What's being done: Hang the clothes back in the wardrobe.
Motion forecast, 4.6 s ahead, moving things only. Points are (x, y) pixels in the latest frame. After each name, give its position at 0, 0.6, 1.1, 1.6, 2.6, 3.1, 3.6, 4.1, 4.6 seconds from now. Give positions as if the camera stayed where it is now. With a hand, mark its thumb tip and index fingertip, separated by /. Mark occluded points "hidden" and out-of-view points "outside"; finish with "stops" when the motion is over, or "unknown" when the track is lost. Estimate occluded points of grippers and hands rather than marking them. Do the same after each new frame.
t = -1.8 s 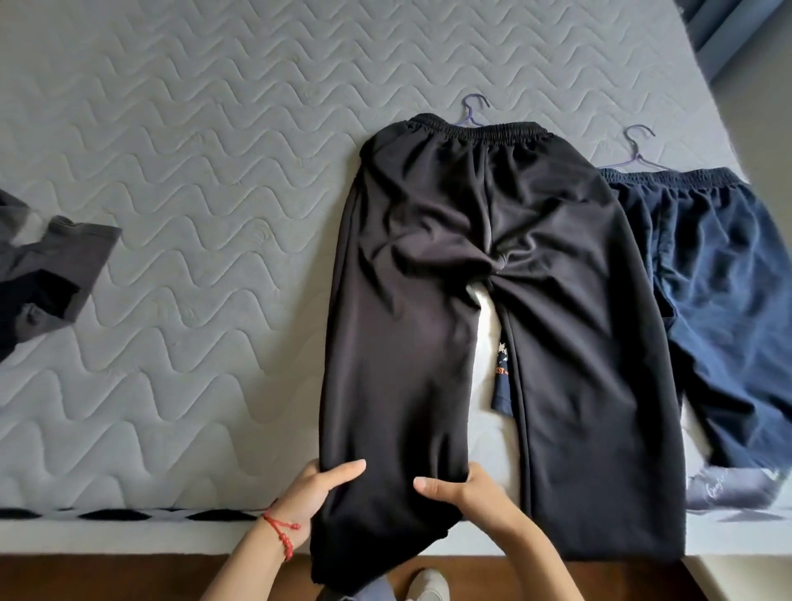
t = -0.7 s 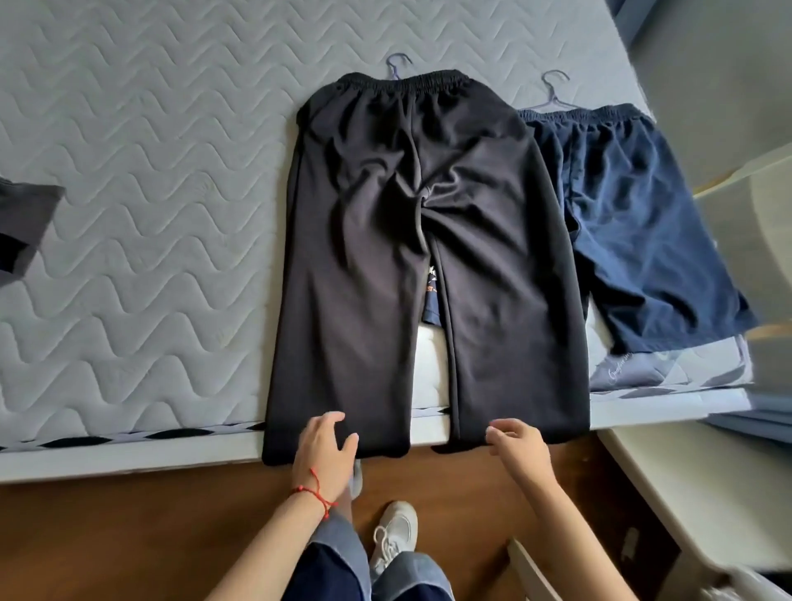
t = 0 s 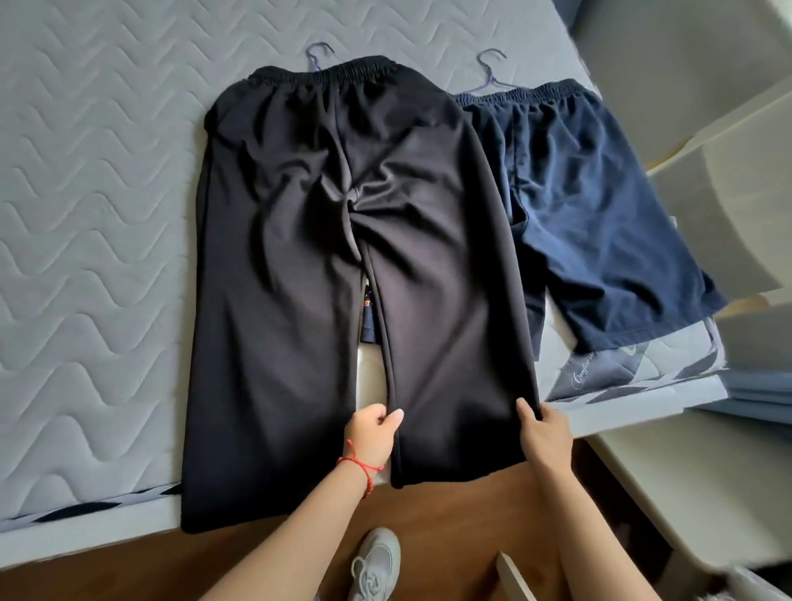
left hand: (398, 412)/(374, 425) (325, 450)/(331, 458) outside outside outside outside outside outside outside
right hand: (519, 399)/(515, 413) (490, 462)/(499, 441) (448, 565)/(442, 548) outside outside outside outside outside outside

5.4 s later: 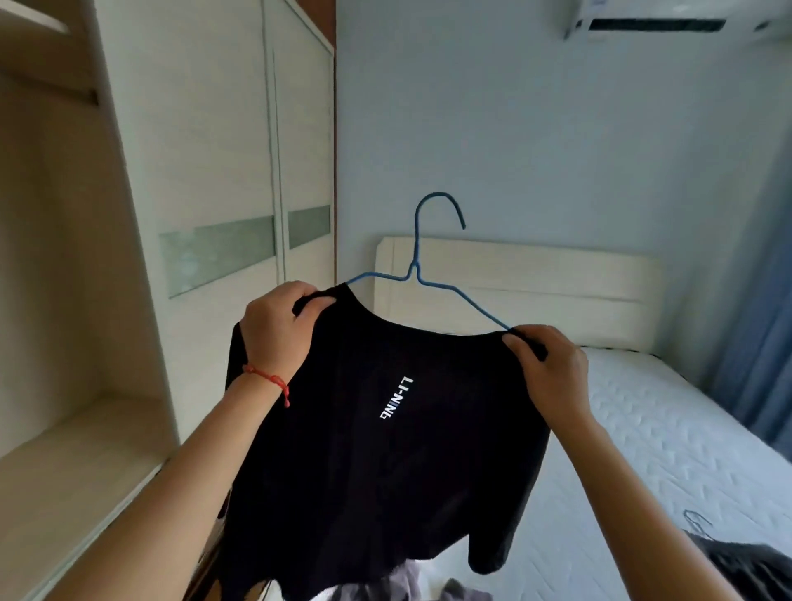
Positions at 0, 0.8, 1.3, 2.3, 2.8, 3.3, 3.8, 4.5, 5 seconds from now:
black Li-Ning T-shirt on blue hanger: (384, 459) (721, 596) outside outside outside outside outside outside outside
left hand: (325, 289)/(319, 293) (667, 286)/(646, 287) outside (665, 470)/(654, 473) (611, 484)/(603, 489) (601, 572)/(580, 553) outside stops
right hand: (509, 332)/(507, 328) outside unknown

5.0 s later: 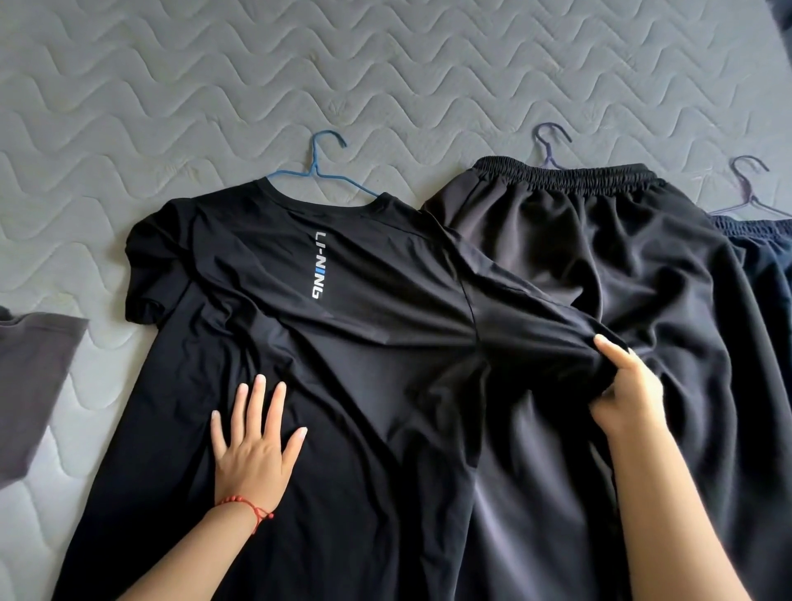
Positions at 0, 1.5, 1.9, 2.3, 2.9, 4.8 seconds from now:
left hand: (302, 415)/(278, 396) (297, 416)/(274, 389) (163, 326)/(149, 316) (175, 270)/(166, 283) (112, 259)/(113, 256) (62, 304)/(57, 308)
right hand: (581, 338)/(585, 326) (331, 324)/(343, 299) (318, 345)/(337, 315) stops

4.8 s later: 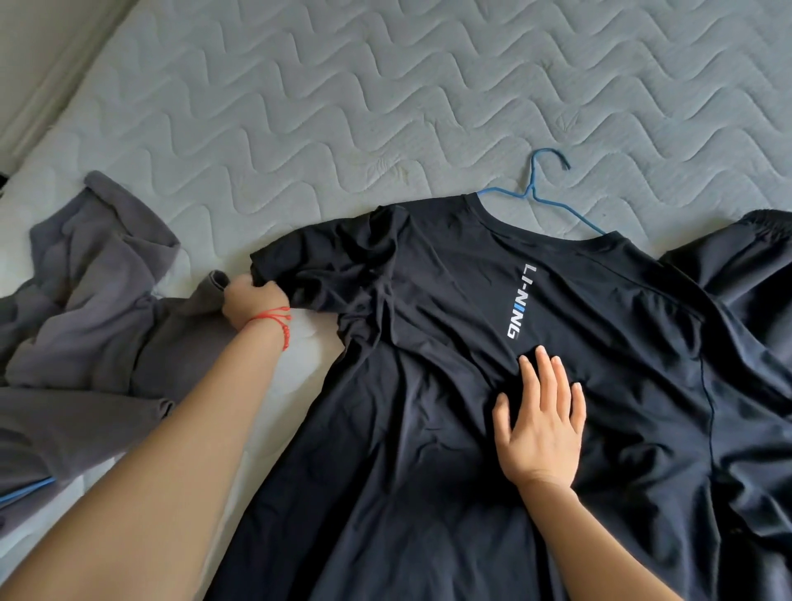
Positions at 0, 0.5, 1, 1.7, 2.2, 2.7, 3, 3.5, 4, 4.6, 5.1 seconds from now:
black Li-Ning T-shirt on blue hanger: (464, 427) (462, 429) (464, 430) (472, 473) (452, 486) (461, 480) (460, 475) (462, 462) (534, 406) stops
grey T-shirt on blue hanger: (93, 341) (93, 341) (93, 341) (93, 341) (93, 341) (93, 341) (93, 341) (93, 341) (93, 341) (93, 341) (78, 357)
left hand: (271, 284)/(262, 285) (322, 282)/(272, 271) (247, 284)/(217, 266) (299, 468)/(276, 440) (255, 544)/(247, 560) outside outside outside outside outside outside
right hand: (505, 393)/(527, 359) (505, 392)/(527, 358) (505, 393)/(526, 361) (565, 590)/(590, 546) outside outside outside outside outside (97, 500)/(79, 455) (83, 477)/(76, 478)

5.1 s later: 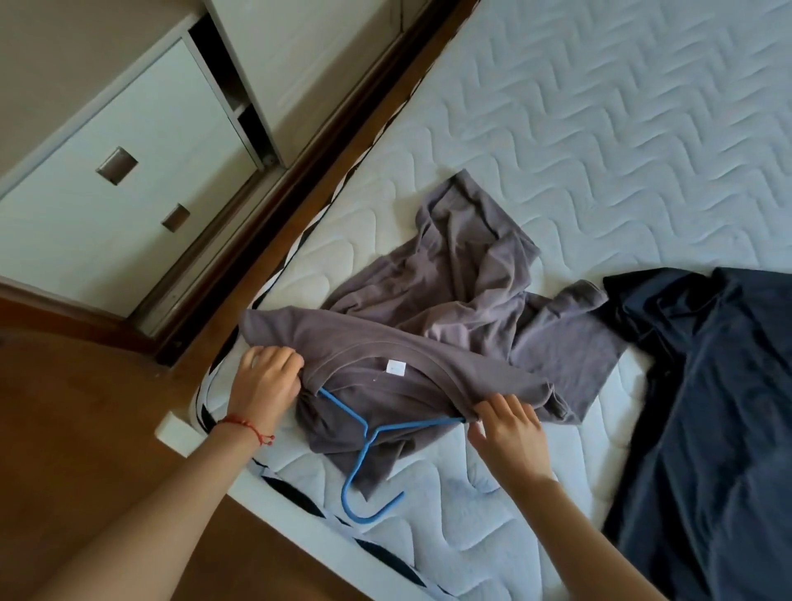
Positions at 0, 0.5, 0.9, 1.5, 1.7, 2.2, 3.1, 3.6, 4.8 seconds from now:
grey T-shirt on blue hanger: (445, 322) (427, 398) (291, 579) hidden hidden hidden (511, 294) (488, 309) (483, 297)
left hand: (290, 373)/(294, 374) (194, 401)/(198, 392) unknown
right hand: (481, 425)/(483, 425) (543, 447)/(539, 439) unknown

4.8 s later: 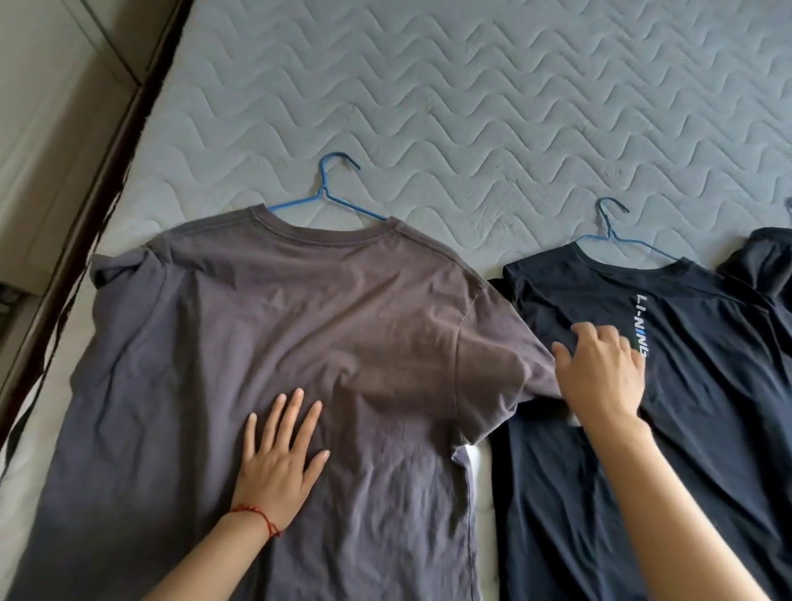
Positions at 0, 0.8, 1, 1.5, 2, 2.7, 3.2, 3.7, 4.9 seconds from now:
grey T-shirt on blue hanger: (297, 397) (289, 399) (290, 400) (289, 397) (287, 410) (287, 410) (294, 411) (302, 408) (308, 418)
left hand: (323, 440)/(312, 393) (322, 438)/(310, 392) (322, 438)/(310, 393) (322, 436)/(307, 404) (322, 438)/(305, 406) (167, 374)/(151, 347) (188, 314)/(192, 332) (184, 314)/(178, 291) outside
right hand: (561, 347)/(580, 331) (543, 382)/(546, 393) (527, 382)/(553, 361) (553, 385)/(552, 394) (588, 485)/(583, 479) (294, 419)/(306, 388) stops

